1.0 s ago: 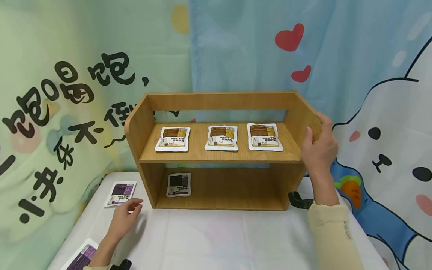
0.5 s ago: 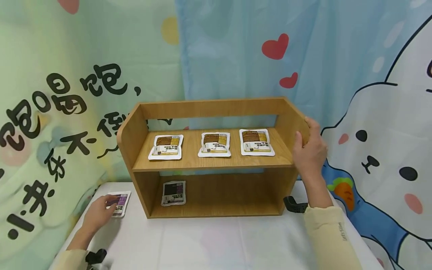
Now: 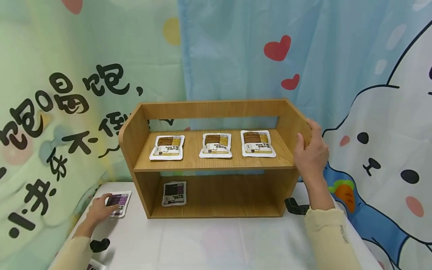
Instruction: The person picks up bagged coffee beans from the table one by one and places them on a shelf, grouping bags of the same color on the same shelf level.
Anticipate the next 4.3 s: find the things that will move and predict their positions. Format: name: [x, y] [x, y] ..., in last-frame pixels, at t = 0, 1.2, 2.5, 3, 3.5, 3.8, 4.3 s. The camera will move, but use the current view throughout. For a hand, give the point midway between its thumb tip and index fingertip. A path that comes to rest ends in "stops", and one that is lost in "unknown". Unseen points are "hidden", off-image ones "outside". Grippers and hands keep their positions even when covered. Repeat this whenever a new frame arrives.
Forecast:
purple and white coffee bag: [117, 204] [118, 212] [160, 222] [183, 208] [193, 201] [202, 196] [210, 191]
left hand: [137, 196] [142, 206] [181, 214] [202, 201] [212, 195] [220, 189] [227, 187]

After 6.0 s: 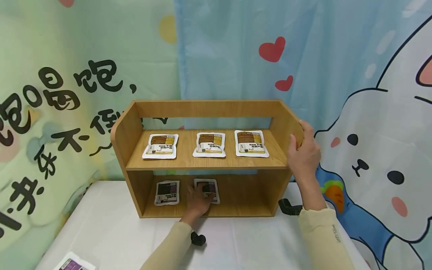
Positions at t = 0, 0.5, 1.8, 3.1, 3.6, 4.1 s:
purple and white coffee bag: [72, 265] [72, 265] [72, 265] hidden hidden [99, 254]
left hand: [224, 185] [223, 184] [203, 202] unknown

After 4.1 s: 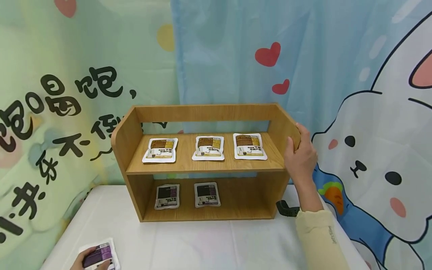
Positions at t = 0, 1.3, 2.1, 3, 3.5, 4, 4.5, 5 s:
purple and white coffee bag: [99, 257] [198, 221] [222, 204] [239, 195] [244, 192] [242, 192] stops
left hand: [128, 245] [217, 211] [239, 197] [255, 188] [260, 185] [259, 185] stops

